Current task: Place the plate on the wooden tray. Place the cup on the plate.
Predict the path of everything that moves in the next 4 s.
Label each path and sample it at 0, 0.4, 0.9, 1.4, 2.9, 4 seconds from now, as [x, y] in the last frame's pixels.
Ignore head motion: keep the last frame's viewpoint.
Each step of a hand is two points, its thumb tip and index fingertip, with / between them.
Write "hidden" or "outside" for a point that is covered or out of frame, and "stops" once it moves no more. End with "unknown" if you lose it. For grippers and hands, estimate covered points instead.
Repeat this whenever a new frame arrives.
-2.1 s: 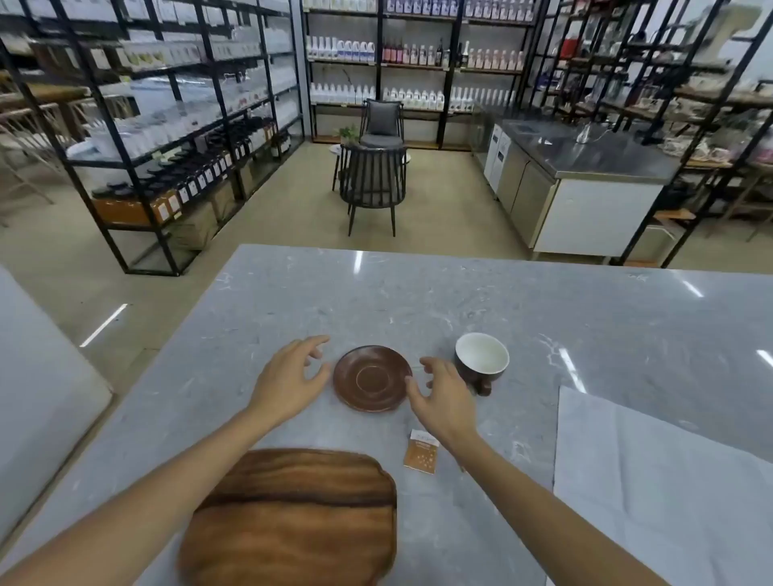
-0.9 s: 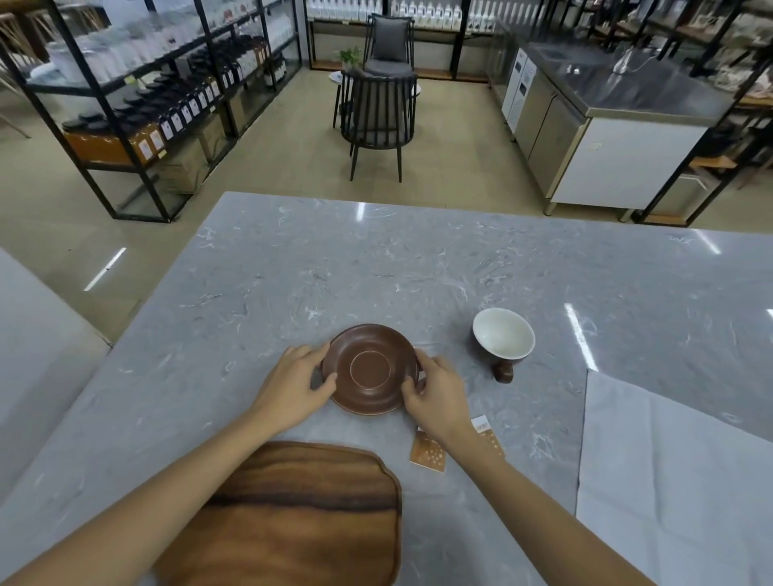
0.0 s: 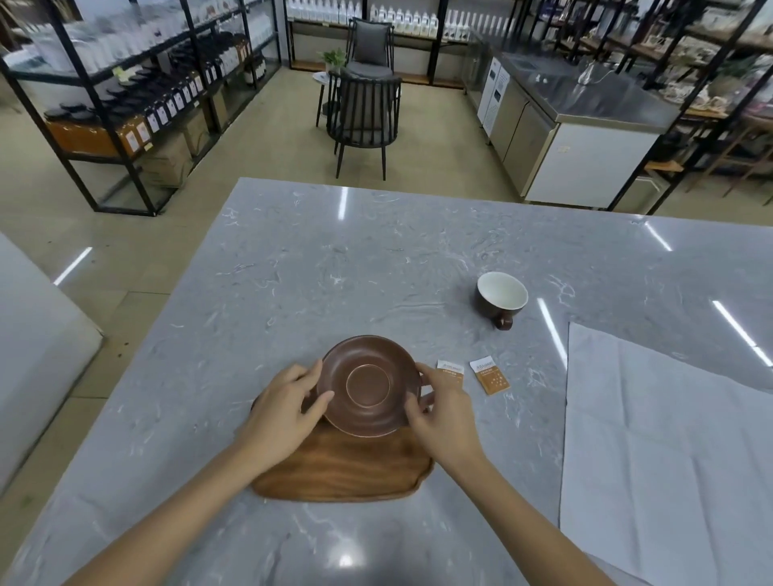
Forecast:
brown saucer: [368, 385] [354, 423] [354, 429] stops
left hand: [329, 390]/[321, 351] [310, 428]/[303, 394] [322, 456]/[303, 422] [316, 455]/[298, 422] [451, 310]/[451, 295] [503, 312]/[506, 275]
right hand: [410, 394]/[407, 365] [396, 431]/[397, 391] [388, 451]/[401, 416] [389, 452]/[404, 418] [519, 348]/[515, 341] [503, 315]/[497, 322]

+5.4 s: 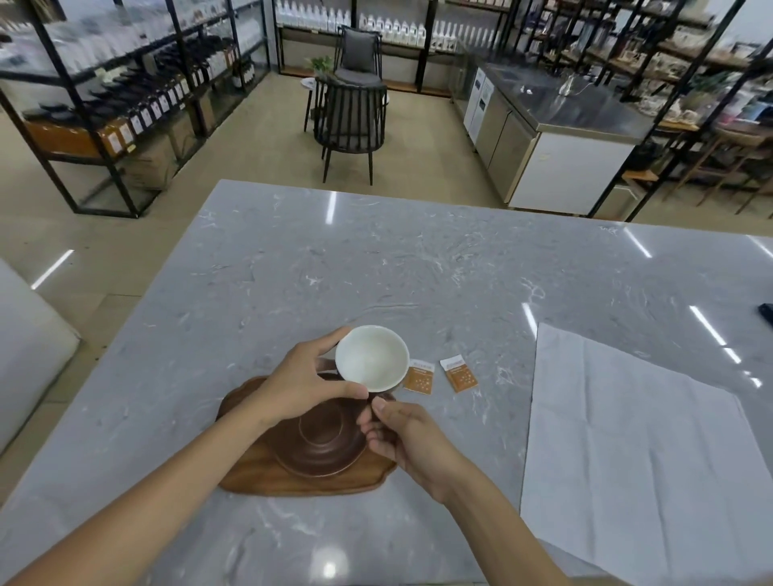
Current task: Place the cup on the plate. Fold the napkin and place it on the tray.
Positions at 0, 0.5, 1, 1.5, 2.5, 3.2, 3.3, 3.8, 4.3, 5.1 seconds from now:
brown cup with white interior: [372, 361] [323, 397] [315, 404] [318, 408] stops
white cloth napkin: [646, 453] [646, 453] [646, 453] [646, 453] [646, 453] [646, 453] [646, 453] [646, 453] [646, 453] [610, 416]
left hand: [369, 395]/[366, 327] [313, 437]/[316, 365] [307, 439]/[311, 374] [309, 447]/[311, 375] [307, 447]/[302, 373] [308, 451]/[301, 371] [308, 451]/[301, 371] [371, 436]/[380, 404] [602, 580]/[598, 515] [614, 492]/[598, 494]
right hand: [372, 398]/[355, 420] [319, 439]/[298, 464] [314, 443]/[288, 467] [318, 445]/[299, 464] [342, 425]/[353, 391] [341, 424]/[351, 393] [341, 424]/[351, 392] [446, 472]/[440, 456] outside/[615, 533] outside

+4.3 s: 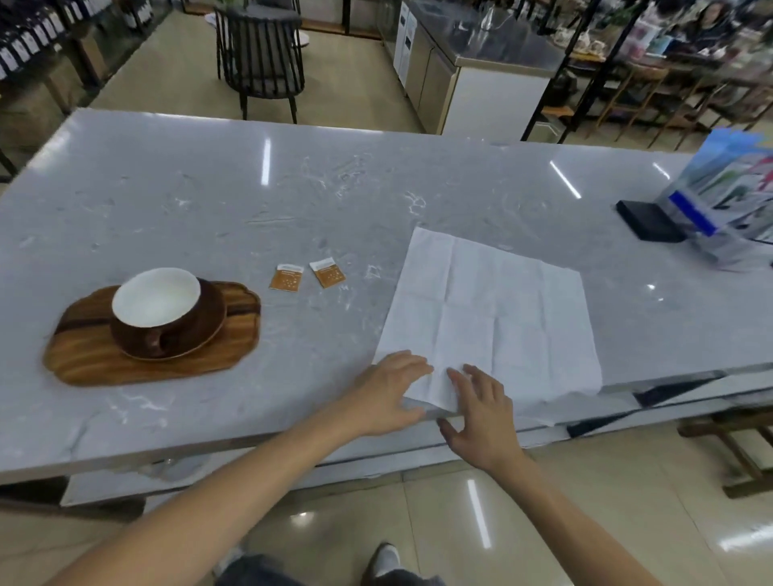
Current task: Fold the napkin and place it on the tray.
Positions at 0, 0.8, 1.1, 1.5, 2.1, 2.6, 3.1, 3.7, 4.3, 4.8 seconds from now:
white cloth napkin: [493, 318] [484, 303] [487, 305] [476, 247] [486, 300] [471, 265] [469, 225] [462, 280] [433, 288] [438, 327]
left hand: [423, 407]/[428, 362] [428, 333]/[419, 340] [429, 297]/[387, 297] [384, 181]/[388, 186] [366, 206]/[373, 206] [369, 63]/[379, 83] [352, 35]/[367, 57] [344, 55]/[350, 72] [348, 187]/[345, 186] [337, 291]/[346, 283]
right hand: [445, 430]/[452, 380] [576, 358]/[570, 343] [622, 284]/[622, 286] [667, 186]/[642, 201] [711, 258]/[683, 262] [735, 120]/[717, 126] [756, 115]/[737, 119] [705, 106]/[684, 117] [573, 199]/[569, 203] [586, 291]/[583, 285]

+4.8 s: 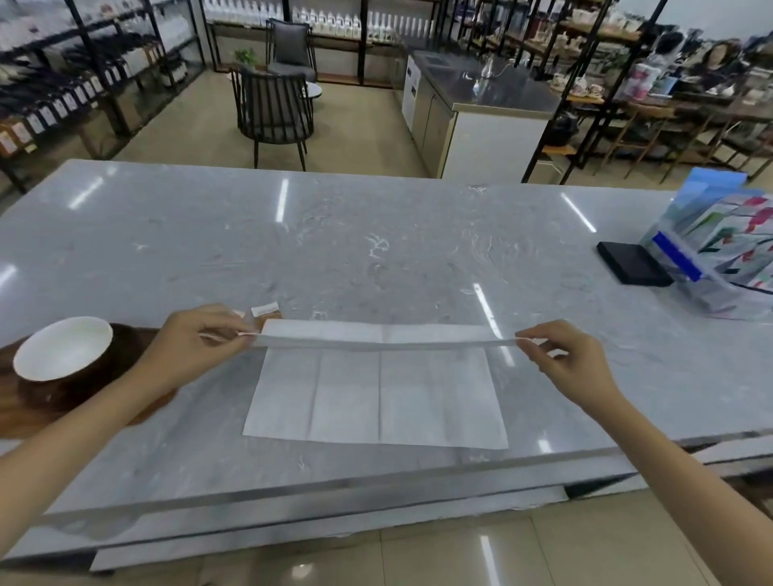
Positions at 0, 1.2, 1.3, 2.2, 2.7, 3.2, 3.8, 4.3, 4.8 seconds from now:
white cloth napkin: [380, 378] [377, 387] [378, 388] [378, 386] [390, 385] [389, 389] [350, 405] [335, 422] [316, 434]
left hand: [246, 344]/[253, 336] [244, 438]/[255, 429] [245, 438]/[257, 427] [340, 356]/[341, 328] [318, 371]/[309, 335] [287, 399]/[288, 377] [231, 475]/[254, 431] [220, 453]/[230, 449] [225, 435]/[228, 429]
right hand: [524, 346]/[522, 339] [506, 455]/[499, 441] [506, 455]/[498, 440] [433, 353]/[440, 331] [454, 336]/[457, 314] [310, 466]/[324, 426] [325, 501]/[313, 479] [354, 501]/[350, 487] [393, 501]/[380, 501]

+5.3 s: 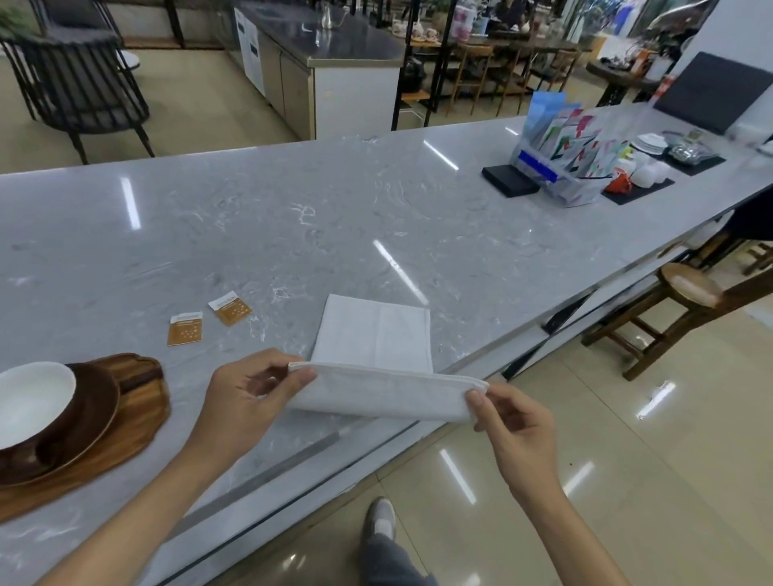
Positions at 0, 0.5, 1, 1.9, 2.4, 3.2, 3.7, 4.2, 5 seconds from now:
white cloth napkin: [378, 362] [382, 343] [375, 356] [374, 345] [374, 344] [348, 335] [365, 305] [361, 328] [345, 316]
left hand: [308, 372]/[310, 368] [330, 287]/[334, 294] [330, 300]/[328, 308] [342, 315]/[337, 303] [355, 372]/[347, 336] [383, 356]/[394, 339] [327, 291]/[333, 277] [301, 292]/[307, 284] [285, 301]/[291, 294]
right hand: [472, 397]/[468, 391] [450, 303]/[444, 305] [428, 309]/[426, 315] [420, 316]/[430, 309] [381, 391]/[392, 344] [397, 361]/[400, 325] [420, 298]/[419, 292] [391, 270]/[389, 267] [384, 270]/[379, 270]

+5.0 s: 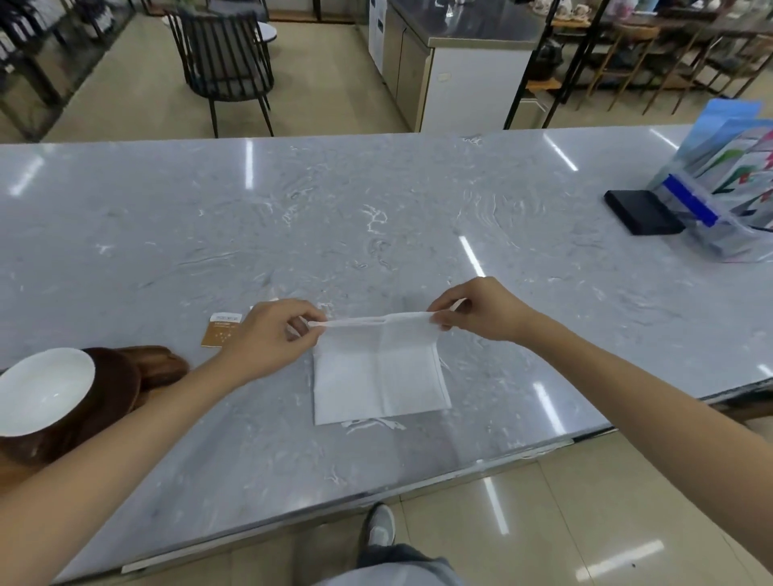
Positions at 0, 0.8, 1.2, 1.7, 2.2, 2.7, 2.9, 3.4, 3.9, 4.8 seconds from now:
white cloth napkin: [379, 365] [379, 385] [381, 385] [381, 385] [382, 385] [385, 388] [386, 387] [381, 372] [390, 389] [393, 433]
left hand: [316, 332]/[323, 328] [320, 424]/[324, 418] [323, 433]/[329, 425] [319, 434]/[331, 421] [345, 385]/[347, 377] [367, 382]/[350, 343] [368, 381]/[348, 341] [364, 423]/[362, 376] [367, 485]/[369, 437] [357, 472]/[370, 457]
right hand: [440, 317]/[434, 316] [448, 409]/[441, 401] [451, 409]/[445, 399] [449, 408]/[444, 399] [425, 383]/[420, 376] [400, 380]/[415, 341] [401, 381]/[413, 339] [402, 334]/[386, 306] [393, 471]/[392, 427] [423, 481]/[421, 443]

